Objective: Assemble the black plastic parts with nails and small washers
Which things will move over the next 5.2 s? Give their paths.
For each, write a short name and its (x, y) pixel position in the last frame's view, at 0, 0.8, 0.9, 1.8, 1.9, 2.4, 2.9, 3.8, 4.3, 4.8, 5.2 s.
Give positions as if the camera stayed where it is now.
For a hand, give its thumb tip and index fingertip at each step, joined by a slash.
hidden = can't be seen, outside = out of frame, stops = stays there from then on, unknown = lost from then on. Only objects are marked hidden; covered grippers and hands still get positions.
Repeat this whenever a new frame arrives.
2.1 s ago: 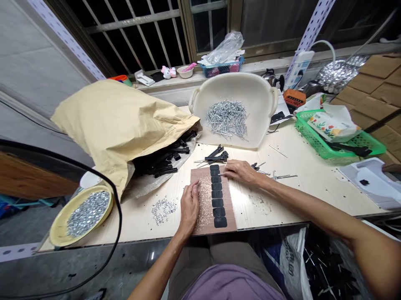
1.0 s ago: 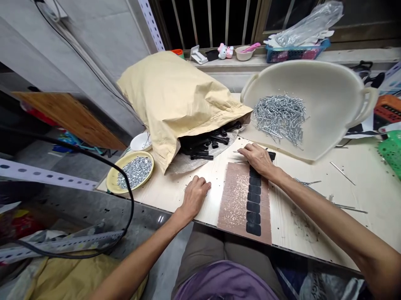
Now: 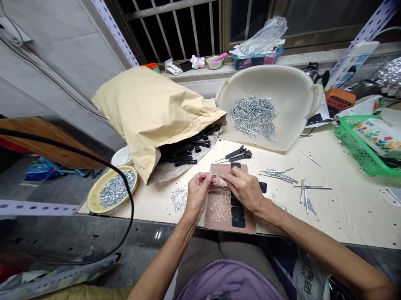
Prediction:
black plastic part with nail: (254, 185) (262, 189) (262, 189) (265, 188) (266, 187) (267, 188) (270, 187) (271, 193) (278, 178) (276, 168) (271, 174)
left hand: (214, 175)/(213, 175) (223, 179)/(221, 177) (223, 179)/(222, 178) (225, 181)/(223, 181) (225, 180)/(223, 181) (228, 183)/(225, 182) (230, 182)/(227, 183) (234, 182)/(229, 183) (229, 179)/(227, 173) (223, 179)/(223, 172) (222, 178)/(223, 172)
right hand: (225, 179)/(220, 177) (232, 182)/(230, 181) (232, 182)/(231, 181) (234, 181)/(234, 184) (234, 182)/(234, 183) (236, 184)/(235, 186) (238, 183)/(237, 185) (239, 184)/(239, 185) (248, 170)/(250, 172) (247, 176)/(247, 180) (245, 177)/(245, 180)

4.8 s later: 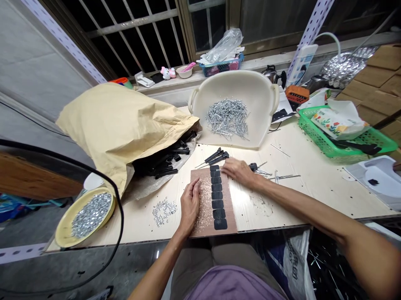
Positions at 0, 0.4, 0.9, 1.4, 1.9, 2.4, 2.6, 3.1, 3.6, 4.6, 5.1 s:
black plastic part with nail: (213, 156) (213, 156) (213, 156) (213, 156) (219, 158) (218, 160) (218, 187) (238, 190) (244, 193) (245, 196) (245, 174)
left hand: (200, 187)/(200, 179) (199, 186)/(200, 179) (199, 186)/(200, 179) (199, 188)/(202, 181) (159, 205)/(162, 200) (167, 197)/(168, 199) (179, 186)/(181, 187) (195, 183)/(195, 184) (203, 186)/(202, 183) (210, 189)/(209, 190) (201, 186)/(199, 179)
right hand: (223, 179)/(225, 183) (220, 180)/(222, 183) (219, 183)/(221, 186) (299, 222)/(293, 216) (202, 165)/(205, 166) (201, 166)/(192, 162) (196, 190)/(189, 187) (210, 187)/(203, 184) (214, 189)/(212, 187) (217, 191)/(216, 192) (223, 183)/(225, 187)

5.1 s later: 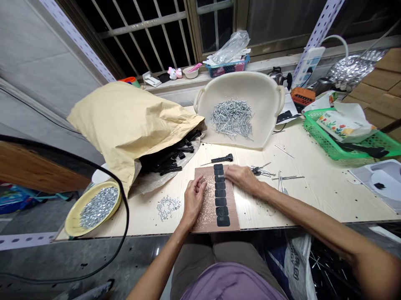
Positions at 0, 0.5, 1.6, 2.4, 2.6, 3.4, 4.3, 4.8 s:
black plastic part with nail: (249, 172) (247, 185) (251, 182) hidden hidden hidden hidden hidden
black plastic part with nail: (222, 159) (222, 159) (222, 159) (224, 160) (226, 158) (224, 194) (240, 192) (241, 194)
left hand: (205, 183)/(204, 176) (200, 183)/(200, 175) (201, 183)/(201, 175) (172, 197)/(176, 192) (174, 203)/(177, 199) (181, 185)/(183, 188) (200, 185)/(200, 185) (203, 184)/(203, 187)
right hand: (227, 181)/(229, 185) (225, 187)/(225, 191) (226, 187)/(229, 191) (208, 166)/(207, 165) (208, 164)/(210, 164) (198, 193)/(191, 188) (211, 188)/(210, 187) (213, 188)/(213, 188)

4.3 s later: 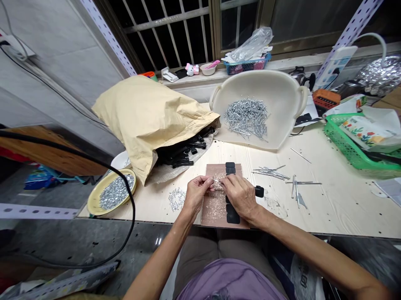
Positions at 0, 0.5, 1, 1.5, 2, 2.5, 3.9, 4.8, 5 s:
left hand: (214, 179)/(213, 180) (217, 178)/(216, 182) (218, 179)/(216, 186) (220, 179)/(217, 187) (222, 180)/(217, 185) (222, 181)/(219, 187) (222, 177)/(225, 181) stops
right hand: (224, 183)/(223, 183) (226, 183)/(225, 184) (227, 184)/(226, 184) (228, 184)/(228, 185) (228, 184)/(228, 185) (229, 185)/(229, 185) (231, 184)/(230, 187) (230, 184)/(224, 179) (230, 184)/(224, 178)

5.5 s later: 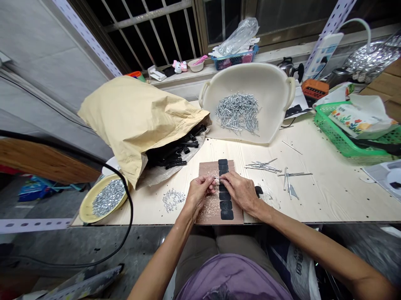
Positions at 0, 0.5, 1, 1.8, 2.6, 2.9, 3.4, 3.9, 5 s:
black plastic part with nail: (251, 189) (254, 185) (252, 186) (251, 189) (252, 186) (251, 188) (248, 190) (249, 187) (256, 179)
left hand: (215, 176)/(215, 181) (215, 177)/(216, 182) (215, 178)/(215, 182) (217, 179)/(216, 183) (217, 181)/(215, 186) (216, 182)/(215, 185) (218, 182)/(216, 186) (214, 177)/(213, 185) (208, 176)/(211, 173)
right hand: (223, 181)/(220, 179) (224, 181)/(222, 181) (223, 182)/(223, 183) (223, 183)/(222, 184) (223, 185)/(222, 184) (222, 185)/(222, 185) (221, 184)/(222, 185) (226, 182)/(224, 181) (235, 182)/(235, 185)

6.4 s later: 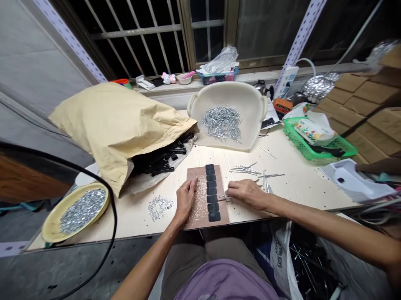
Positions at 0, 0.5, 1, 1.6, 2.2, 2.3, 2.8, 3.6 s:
bunch of black plastic parts: hidden hidden hidden (135, 184) (136, 185) (134, 186) (137, 189) (147, 181)
black plastic part: hidden hidden hidden hidden hidden hidden (172, 159) (177, 168)
left hand: (196, 181)/(200, 181) (195, 183)/(200, 182) (161, 186)/(167, 186) (145, 178)/(150, 178) (140, 176)/(146, 177) (140, 177)/(145, 180) (144, 179)/(150, 179) (157, 177)/(162, 171)
right hand: (231, 193)/(232, 197) (280, 213)/(272, 207) (167, 174)/(166, 172) (163, 170)/(161, 169) (159, 165)/(157, 164) (157, 164)/(155, 164) (171, 163)/(174, 163) (168, 177)/(171, 179)

